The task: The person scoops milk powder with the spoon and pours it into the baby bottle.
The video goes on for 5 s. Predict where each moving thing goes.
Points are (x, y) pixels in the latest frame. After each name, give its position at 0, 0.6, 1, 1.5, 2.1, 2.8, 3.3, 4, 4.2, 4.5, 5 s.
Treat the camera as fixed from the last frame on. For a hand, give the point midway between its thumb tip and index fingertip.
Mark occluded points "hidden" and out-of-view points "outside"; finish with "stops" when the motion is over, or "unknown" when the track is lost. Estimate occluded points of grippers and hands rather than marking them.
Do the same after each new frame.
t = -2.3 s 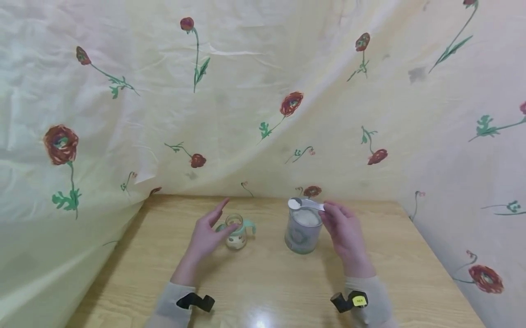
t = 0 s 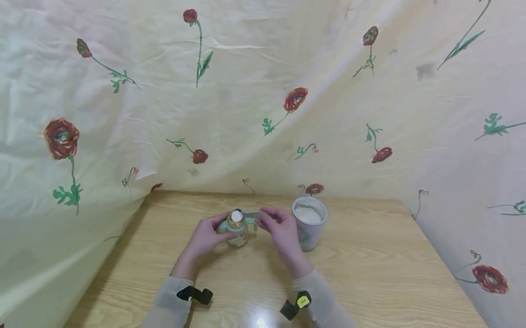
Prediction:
right hand: (269, 213) (264, 217) (264, 218) (264, 220) (262, 221) (262, 223) (258, 226) (258, 227) (260, 225) stops

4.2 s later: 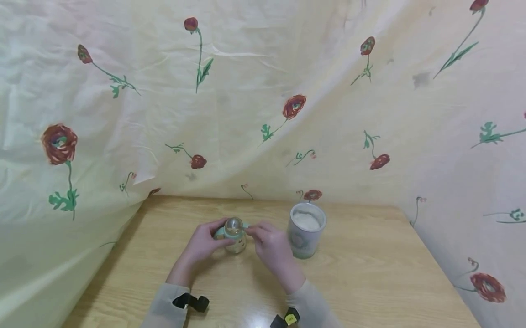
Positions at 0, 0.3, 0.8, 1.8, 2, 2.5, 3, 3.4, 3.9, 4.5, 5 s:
metal measuring spoon: (243, 228) (244, 228) (244, 226) (244, 225) (245, 225) (251, 217) (261, 208) (286, 203) (307, 204) (315, 207) (320, 217)
left hand: (242, 229) (241, 229) (242, 229) (242, 229) (242, 229) (242, 229) (242, 222) (247, 220) (260, 219) (279, 224) (300, 226)
right hand: (258, 231) (259, 230) (260, 229) (262, 224) (263, 223) (271, 217) (284, 212) (311, 209) (333, 209) (342, 210) (344, 219)

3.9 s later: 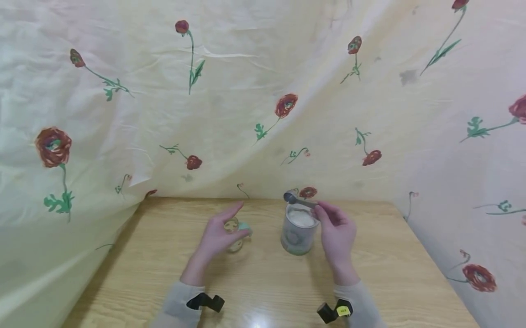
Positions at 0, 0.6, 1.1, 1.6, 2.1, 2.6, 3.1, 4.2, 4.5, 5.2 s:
metal measuring spoon: (301, 201) (309, 204) (314, 214) (313, 216) (311, 219) (307, 220) (305, 222) (309, 222) (309, 221) (317, 215)
left hand: (255, 217) (274, 221) (295, 223) (302, 216) (307, 215) stops
right hand: (326, 205) (335, 206) (337, 215) (332, 215) (327, 218) (319, 220) (314, 221) (328, 216) (329, 219) (338, 217)

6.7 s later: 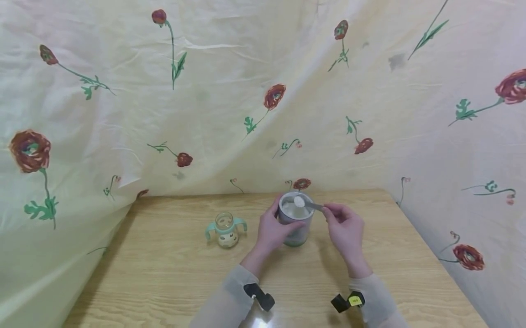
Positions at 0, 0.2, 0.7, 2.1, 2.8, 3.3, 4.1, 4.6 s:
metal measuring spoon: (311, 205) (311, 206) (310, 205) (312, 205) (304, 203) (297, 202) (277, 205) (252, 211)
left hand: (302, 207) (302, 207) (301, 207) (303, 207) (292, 206) (274, 204) (236, 209) (228, 220)
right hand: (332, 208) (332, 208) (332, 208) (333, 207) (325, 208) (320, 208) (301, 212) (274, 216)

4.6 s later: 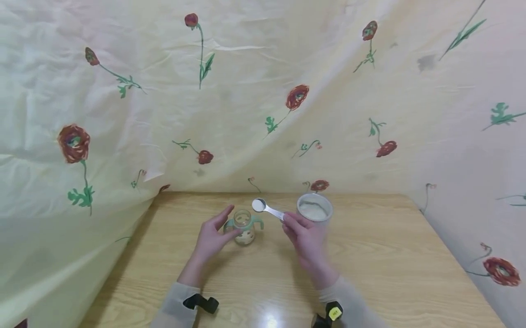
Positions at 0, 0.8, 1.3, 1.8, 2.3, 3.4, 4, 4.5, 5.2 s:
metal measuring spoon: (270, 210) (258, 214) (257, 215) (254, 219) stops
right hand: (293, 216) (279, 217) (277, 219) (273, 222) (272, 224) (269, 228) stops

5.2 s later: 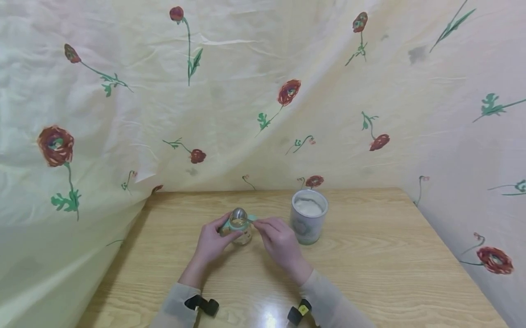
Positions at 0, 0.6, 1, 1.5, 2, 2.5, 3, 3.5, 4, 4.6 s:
metal measuring spoon: (249, 221) (249, 221) (247, 221) (250, 216) (253, 210) (275, 202) (303, 200) (317, 204) (313, 201) (304, 204)
left hand: (247, 221) (247, 222) (247, 221) (246, 222) (241, 216) (237, 209) (265, 214) (300, 215) (306, 211) (310, 208)
right hand: (264, 226) (265, 225) (265, 224) (269, 220) (277, 214) (299, 206) (328, 200) (332, 201) (325, 202) (314, 204)

